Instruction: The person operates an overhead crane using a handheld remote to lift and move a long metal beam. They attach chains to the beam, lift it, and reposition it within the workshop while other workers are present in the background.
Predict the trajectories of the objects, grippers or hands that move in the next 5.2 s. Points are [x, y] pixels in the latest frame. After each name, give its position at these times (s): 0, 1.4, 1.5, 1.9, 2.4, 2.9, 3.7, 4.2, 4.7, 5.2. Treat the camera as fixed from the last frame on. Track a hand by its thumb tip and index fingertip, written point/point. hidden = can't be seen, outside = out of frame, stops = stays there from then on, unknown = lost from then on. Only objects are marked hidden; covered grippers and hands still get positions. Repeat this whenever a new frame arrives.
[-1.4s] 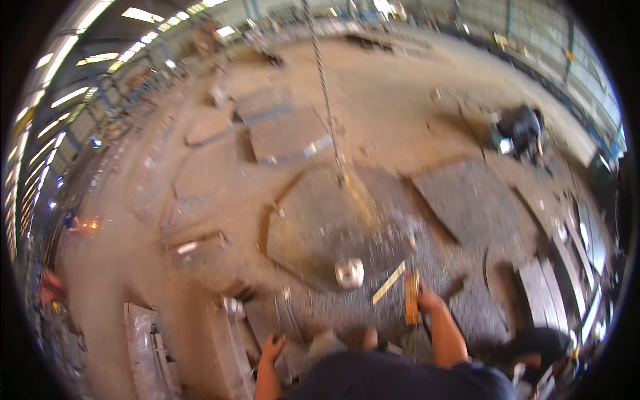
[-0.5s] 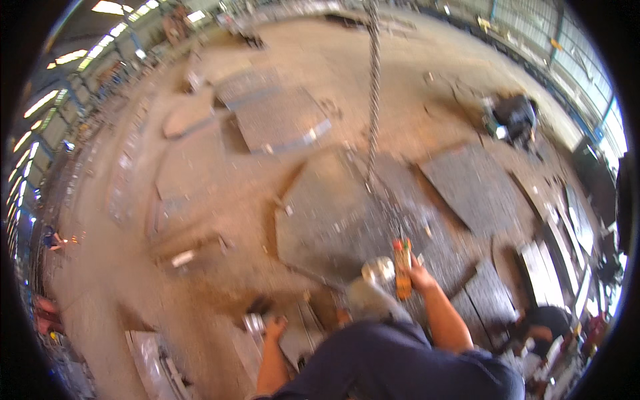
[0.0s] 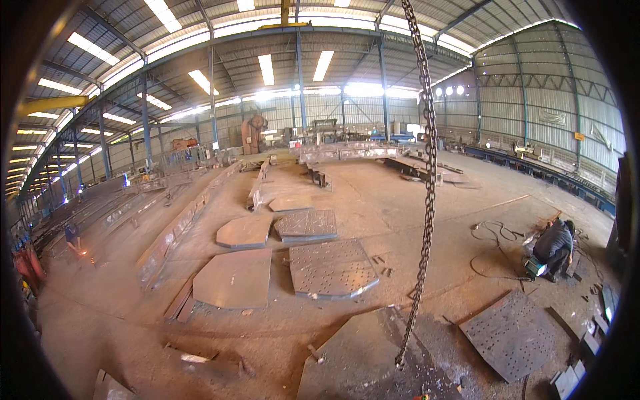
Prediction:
orange crane remote control: [424, 397] [403, 392] [402, 381] [411, 365] [407, 373] [484, 348] [531, 308] [546, 296] [567, 285] [561, 282]
steel lifting chain with hook: [431, 190] [381, 183] [385, 182] [406, 182] [435, 183] [472, 185] [529, 183] [543, 188] [548, 187] [565, 207]
left hand: outside [382, 221]/[381, 218] [386, 218]/[385, 216] [406, 210]/[404, 209] [435, 204]/[433, 204] [468, 201]/[465, 200] [520, 196]/[519, 196] [537, 194]/[536, 195] [540, 192]/[539, 191] [545, 190]/[543, 190]
right hand: [420, 393]/[426, 383] [390, 395]/[403, 397] [393, 378]/[402, 386] [399, 366]/[415, 370] [399, 369]/[409, 376] [477, 346]/[488, 353] [531, 306]/[535, 312] [544, 294]/[547, 300] [566, 281]/[566, 290] [561, 277]/[561, 287]

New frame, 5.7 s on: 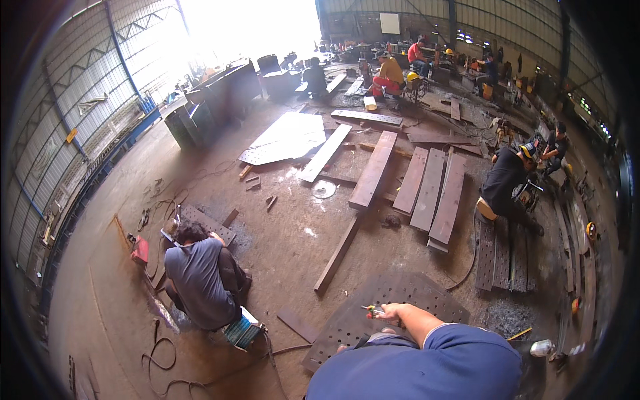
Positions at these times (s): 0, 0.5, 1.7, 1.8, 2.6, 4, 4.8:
orange crane remote control: [376, 312] [377, 315] [369, 278] [370, 270] [361, 201] [379, 175] [360, 136]
steel lifting chain with hook: [294, 395] [250, 398] [276, 183] [283, 175] [397, 118] [393, 168] [375, 127]
left hand: outside outside [303, 221]/[292, 215] [307, 214]/[297, 208] [359, 170]/[349, 152] [296, 157]/[295, 158] [276, 138]/[273, 140]
right hand: [376, 319]/[382, 311] [376, 322]/[385, 314] [367, 278]/[371, 269] [367, 271]/[370, 262] [372, 182]/[361, 181] [389, 167]/[397, 169] [367, 126]/[376, 133]

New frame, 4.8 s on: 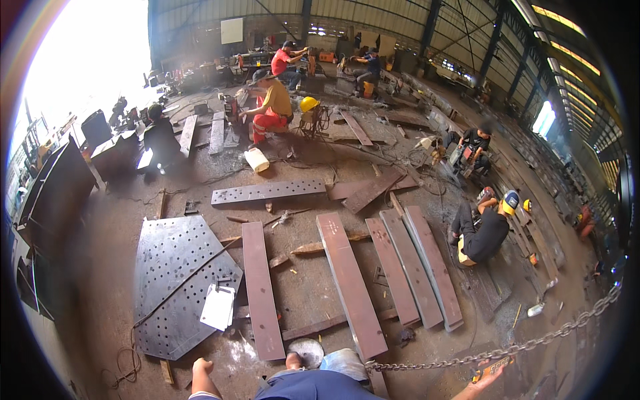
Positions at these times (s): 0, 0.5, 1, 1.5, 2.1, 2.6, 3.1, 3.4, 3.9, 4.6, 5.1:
orange crane remote control: [490, 371] [468, 343] [456, 300] [439, 260] [414, 269] [355, 284] [351, 287] [346, 284] [349, 282] stops
steel lifting chain with hook: [505, 352] [478, 329] [460, 296] [441, 254] [394, 272] [389, 253] [412, 255] [418, 246] [418, 240] [417, 248] [420, 259]
steel lifting chain with hook: hidden hidden hidden hidden hidden hidden hidden [418, 253] [420, 247] [420, 258] [422, 266]
left hand: [213, 363]/[206, 363] [304, 311]/[302, 306] [314, 282]/[311, 283] [290, 250]/[287, 253] [370, 270]/[374, 268] [371, 260]/[368, 262] [363, 272]/[371, 272] [352, 273]/[360, 270] [356, 272]/[359, 269] [354, 275]/[355, 275] [351, 276]/[349, 274]
right hand: [502, 360]/[497, 350] [483, 332]/[474, 322] [470, 297]/[459, 286] [456, 259]/[449, 250] [419, 266]/[424, 260] [364, 285]/[359, 280] [360, 285]/[355, 282] [356, 280]/[351, 278] [359, 279]/[355, 277] [362, 283]/[360, 281] [364, 284]/[359, 278]

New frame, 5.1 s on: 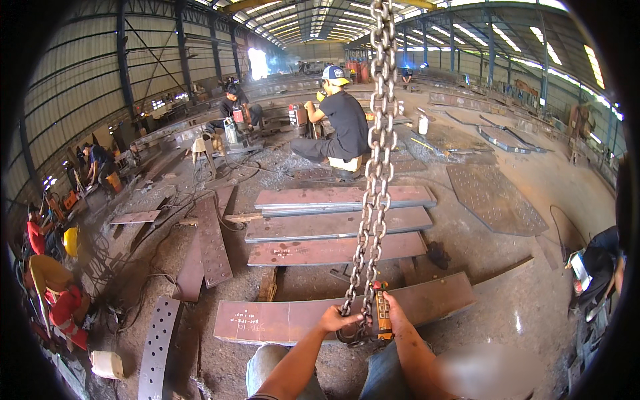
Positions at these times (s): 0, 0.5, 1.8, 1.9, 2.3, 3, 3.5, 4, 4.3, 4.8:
orange crane remote control: [383, 312] [454, 313] [450, 305] [446, 304] [438, 307] [445, 308] [443, 302] stops
steel lifting chain with hook: [372, 180] [301, 184] [294, 173] [295, 175] [287, 178] [264, 195] [290, 190] [283, 194] [262, 201] [262, 196]
steel lifting chain with hook: [385, 180] [455, 203] [469, 147] [458, 145] [453, 150] [484, 161] [461, 167] [466, 167] [464, 194] [444, 223]
left hand: [357, 314]/[349, 316] [294, 304]/[284, 304] [275, 330]/[268, 333] [280, 332]/[271, 335] [281, 327]/[271, 330] [278, 328]/[270, 331] [280, 319]/[273, 321] stops
right hand: [387, 291]/[371, 299] [467, 295]/[451, 296] [462, 291]/[449, 290] [457, 290]/[443, 290] [451, 290]/[433, 292] [457, 293]/[443, 295] [454, 286]/[438, 288] [455, 286]/[440, 286] [458, 288]/[442, 288] [454, 288]/[437, 288]

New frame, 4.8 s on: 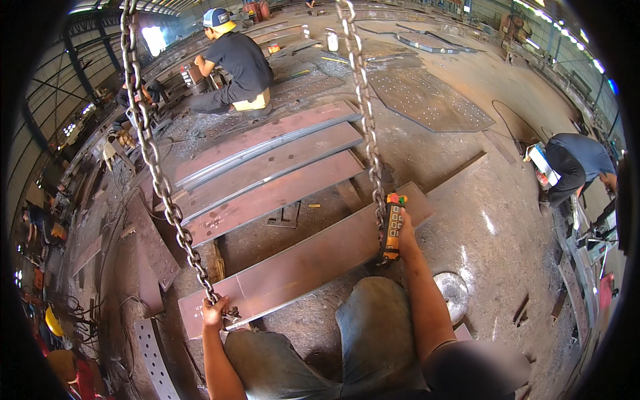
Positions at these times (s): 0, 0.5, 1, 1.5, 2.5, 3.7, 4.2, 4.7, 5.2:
orange crane remote control: [394, 227] [389, 228] [388, 227] [388, 229] [390, 229] [394, 229] [391, 230] [392, 229] [419, 222]
steel lifting chain with hook: [158, 180] [142, 175] [118, 208] [121, 200] [135, 182] [142, 180] [135, 193] [134, 197] [131, 192]
steel lifting chain with hook: [369, 135] [362, 123] [359, 123] [364, 124] [373, 137] [375, 140] [369, 141] [369, 143] [345, 157]
right hand: [403, 208]/[384, 212] [399, 213]/[389, 212] [396, 216]/[392, 205] [395, 217]/[390, 208] [398, 215]/[389, 211] [402, 215]/[393, 212] [399, 216]/[390, 216] [400, 216]/[391, 215] [437, 209]/[415, 207]

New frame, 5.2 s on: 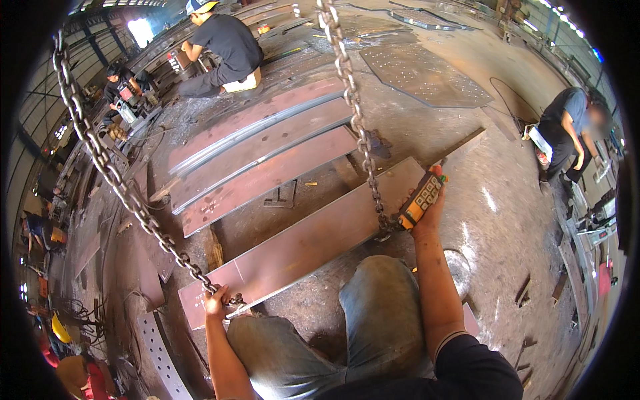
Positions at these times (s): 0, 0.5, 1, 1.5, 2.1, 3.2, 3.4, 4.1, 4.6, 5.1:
orange crane remote control: [422, 199] [364, 197] [323, 214] [312, 223] [316, 231] [325, 232] [339, 235] [325, 242] [315, 237] [323, 239]
steel lifting chain with hook: [118, 185] [129, 173] [142, 189] [138, 186] [133, 178] [211, 179] [211, 179] [205, 142] [219, 108] [245, 98]
left hand: [226, 287]/[219, 290] [226, 281]/[220, 286] [225, 281]/[218, 288] [225, 281]/[218, 287] [226, 284]/[220, 288] [225, 305]/[223, 302] [230, 327]/[225, 324] [249, 287]/[245, 282] [214, 268]/[221, 272] [218, 264]/[225, 266]
right hand: [440, 186]/[417, 183] [386, 182]/[354, 177] [315, 234]/[313, 208] [304, 245]/[312, 205] [321, 212]/[313, 202] [318, 215]/[321, 203] [335, 213]/[329, 208] [320, 227]/[322, 209] [309, 220]/[312, 206] [319, 219]/[320, 209]

